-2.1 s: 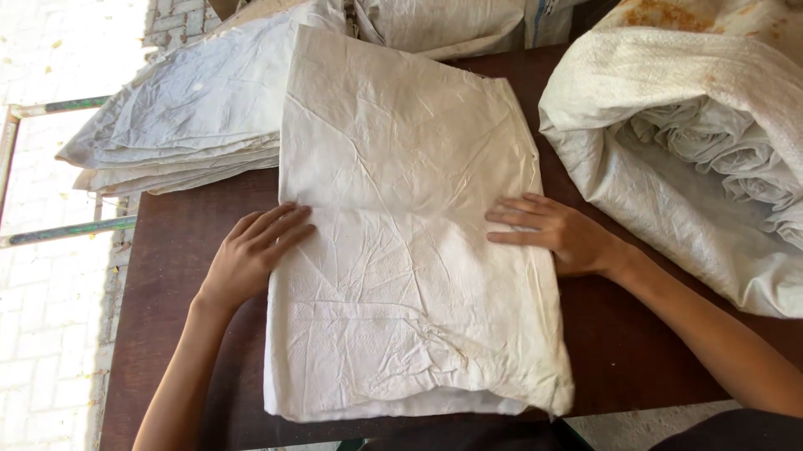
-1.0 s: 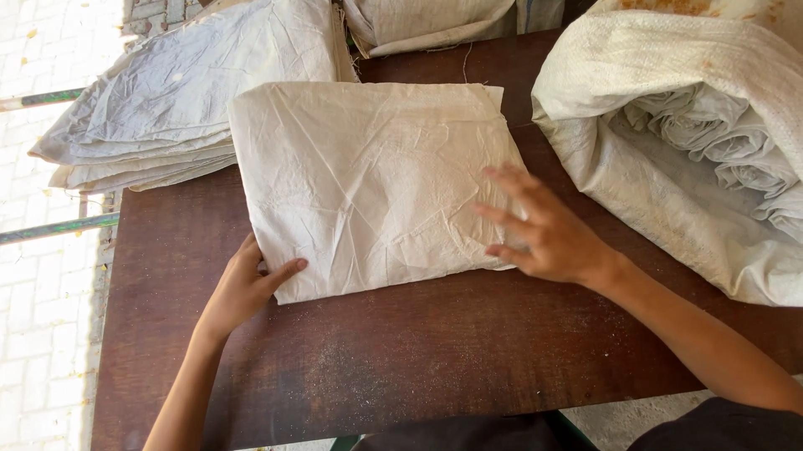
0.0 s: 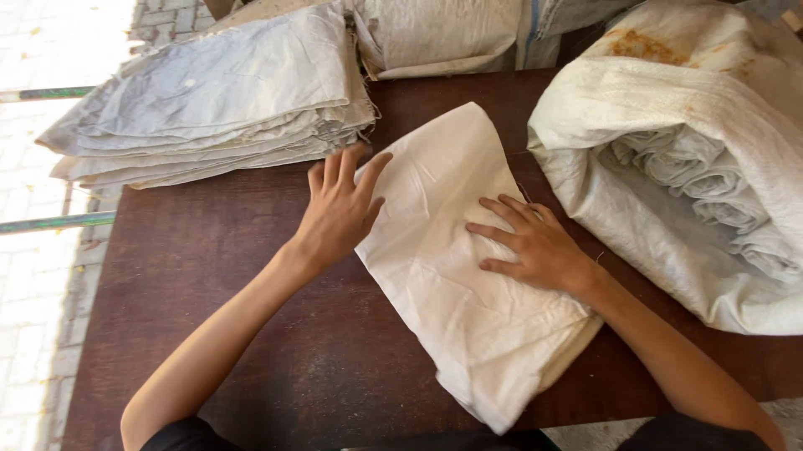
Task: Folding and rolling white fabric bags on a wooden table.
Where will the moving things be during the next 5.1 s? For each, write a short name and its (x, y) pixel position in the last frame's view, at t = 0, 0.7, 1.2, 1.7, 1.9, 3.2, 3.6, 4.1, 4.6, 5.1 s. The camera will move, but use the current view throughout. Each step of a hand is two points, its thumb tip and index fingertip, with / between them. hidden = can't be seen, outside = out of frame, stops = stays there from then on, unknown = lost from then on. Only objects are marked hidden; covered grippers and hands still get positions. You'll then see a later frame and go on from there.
white fabric bag: (467, 263) (450, 204) (451, 183) (452, 188) (453, 190) (456, 183) stops
left hand: (376, 203)/(381, 151) (418, 214)/(417, 166) (421, 311)/(424, 260) (393, 283)/(416, 253) (387, 272)/(417, 250) (412, 263)/(424, 234) (428, 281)/(447, 245) (431, 262)/(441, 238) (441, 267)/(448, 236) (438, 273)/(416, 233)
right hand: (479, 272)/(466, 229) (470, 314)/(449, 272) (463, 302)/(450, 276) (465, 288)/(457, 269) (458, 306)/(453, 266) (462, 268)/(458, 256) (467, 255)/(469, 250) (455, 285)/(461, 236) (459, 258)/(480, 256) (457, 269)/(473, 234)

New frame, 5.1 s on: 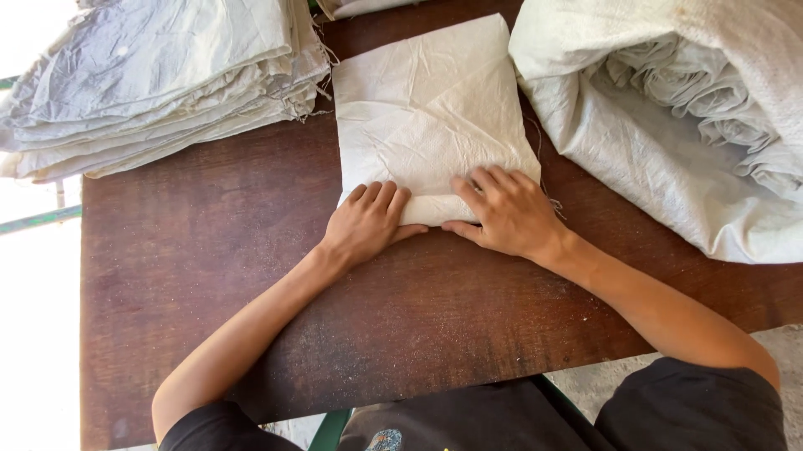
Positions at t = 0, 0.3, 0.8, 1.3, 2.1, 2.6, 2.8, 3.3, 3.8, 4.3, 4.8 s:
white fabric bag: (433, 129) (431, 132) (431, 145) (427, 150) (428, 176) (426, 185) (417, 189) (431, 211) (421, 210) (427, 218) (429, 222)
left hand: (425, 233)/(398, 194) (415, 229)/(386, 207) (420, 250)/(397, 202) (415, 236)/(378, 214) (426, 239)/(397, 226) (439, 259)/(408, 214) (421, 251)/(403, 214) (440, 266)/(414, 213) (425, 238)/(403, 206) (437, 251)/(417, 207) (424, 241)/(412, 209)
right hand: (443, 227)/(456, 187) (447, 234)/(442, 194) (450, 240)/(450, 209) (444, 239)/(451, 196) (454, 258)/(440, 202) (450, 234)/(443, 202) (441, 263)/(431, 213) (457, 263)/(444, 218) (451, 243)/(425, 218) (457, 258)/(438, 212) (446, 260)/(448, 204)

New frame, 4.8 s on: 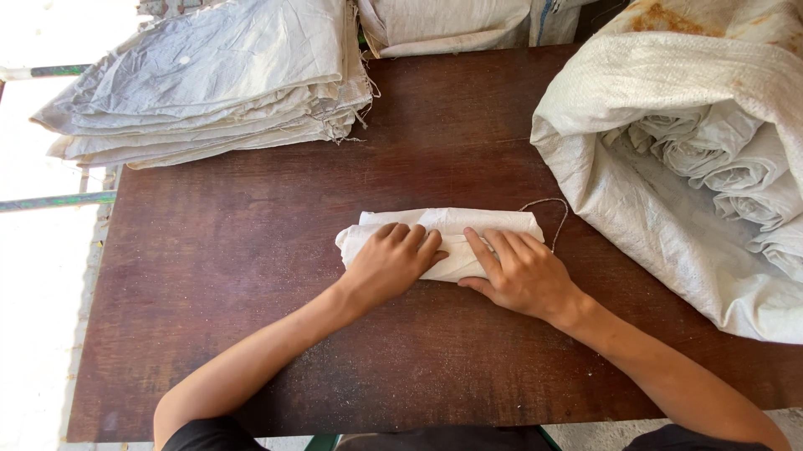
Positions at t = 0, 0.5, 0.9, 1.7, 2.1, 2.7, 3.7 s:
white fabric bag: (449, 246) (440, 263) (452, 263) (453, 249) (452, 246) (453, 244) (460, 246)
left hand: (442, 263)/(434, 231) (413, 286)/(419, 240) (429, 297)/(437, 223) (430, 280)/(428, 215) (433, 279)/(429, 212) (421, 275)/(431, 211) (431, 273)/(441, 213)
right hand: (461, 284)/(470, 231) (462, 301)/(464, 245) (476, 277)/(480, 235) (476, 282)/(477, 218) (477, 277)/(473, 216) (495, 270)/(475, 212) (497, 272)/(484, 213)

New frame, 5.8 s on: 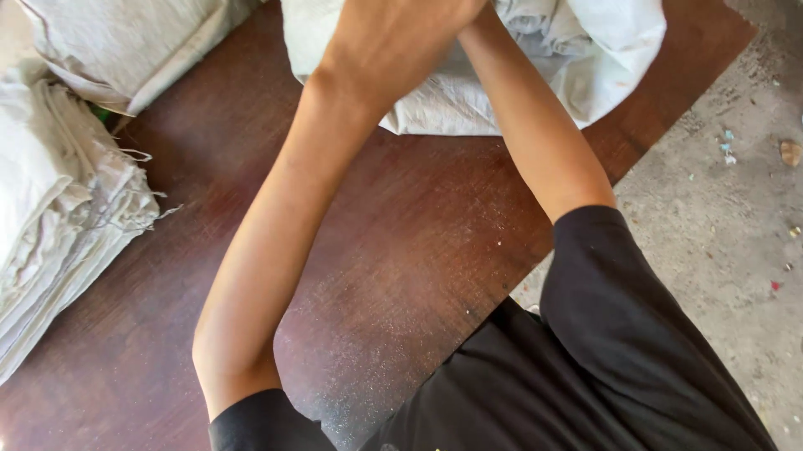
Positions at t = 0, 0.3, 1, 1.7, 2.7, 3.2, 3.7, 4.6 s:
white fabric bag: (25, 169) (25, 169) (25, 169) outside (97, 258) (235, 270) (286, 265) (310, 256)
stack of flat white bags: (63, 207) (63, 207) (63, 207) (63, 207) (63, 207) (63, 207) (63, 207) outside

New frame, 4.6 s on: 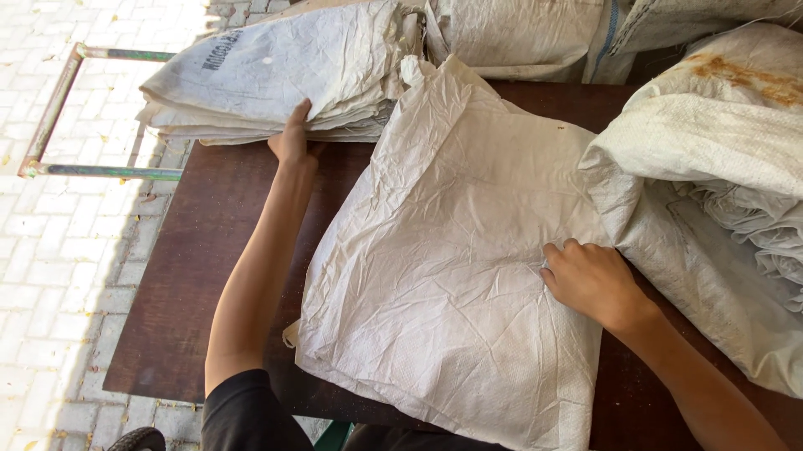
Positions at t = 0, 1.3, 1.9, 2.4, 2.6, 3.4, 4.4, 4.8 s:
white fabric bag: (458, 263) (458, 263) (458, 263) (458, 263) (458, 263) (458, 263) (473, 276) (418, 221)
stack of flat white bags: (286, 78) (285, 96) (279, 109) (279, 109) (279, 109) (286, 100) (293, 89) (293, 89)
left hand: (308, 97)/(298, 116) (304, 144)/(281, 136) (320, 228)/(317, 233) (394, 223)/(423, 210) (391, 229)/(416, 219) (355, 155)/(358, 127) (424, 221)/(392, 191) (315, 171)/(295, 153)
right hand: (544, 273)/(557, 261) (548, 274)/(564, 265) (544, 275)/(558, 248) (518, 281)/(513, 233) (519, 281)/(514, 233) (518, 269)/(516, 219) (540, 164)/(547, 143) (485, 132)/(503, 75)

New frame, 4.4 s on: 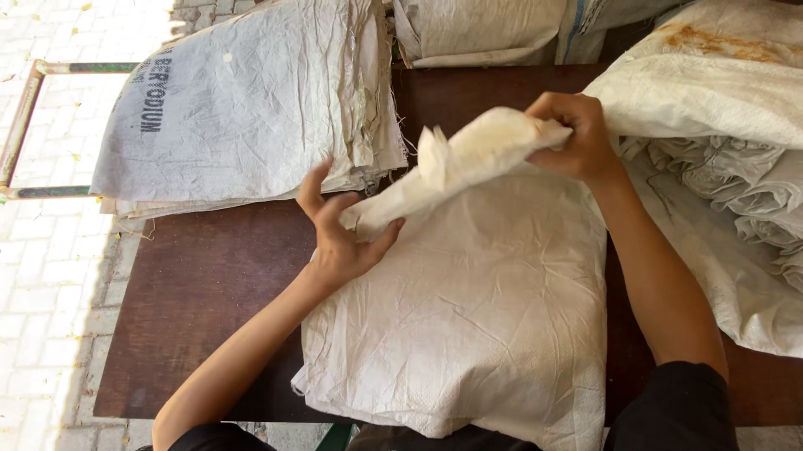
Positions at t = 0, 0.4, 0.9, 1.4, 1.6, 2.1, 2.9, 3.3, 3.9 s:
white fabric bag: (462, 269) (402, 218) (383, 220) (392, 238) (374, 200) (371, 179) (408, 239) (444, 307) (515, 235)
left hand: (407, 218)/(371, 190) (292, 175)/(271, 158) (263, 245)/(302, 216) (262, 267)/(313, 240) (256, 279)/(286, 242) (268, 280)/(270, 238) (274, 241)/(272, 240) (342, 268)/(355, 250) (405, 173)/(415, 139)
right hand: (520, 152)/(526, 131) (461, 124)/(473, 65) (526, 215)/(490, 207) (511, 255)/(489, 238) (509, 175)/(495, 194) (504, 169)/(507, 179) (533, 254)/(545, 189) (484, 269)/(493, 159) (570, 199)/(584, 170)

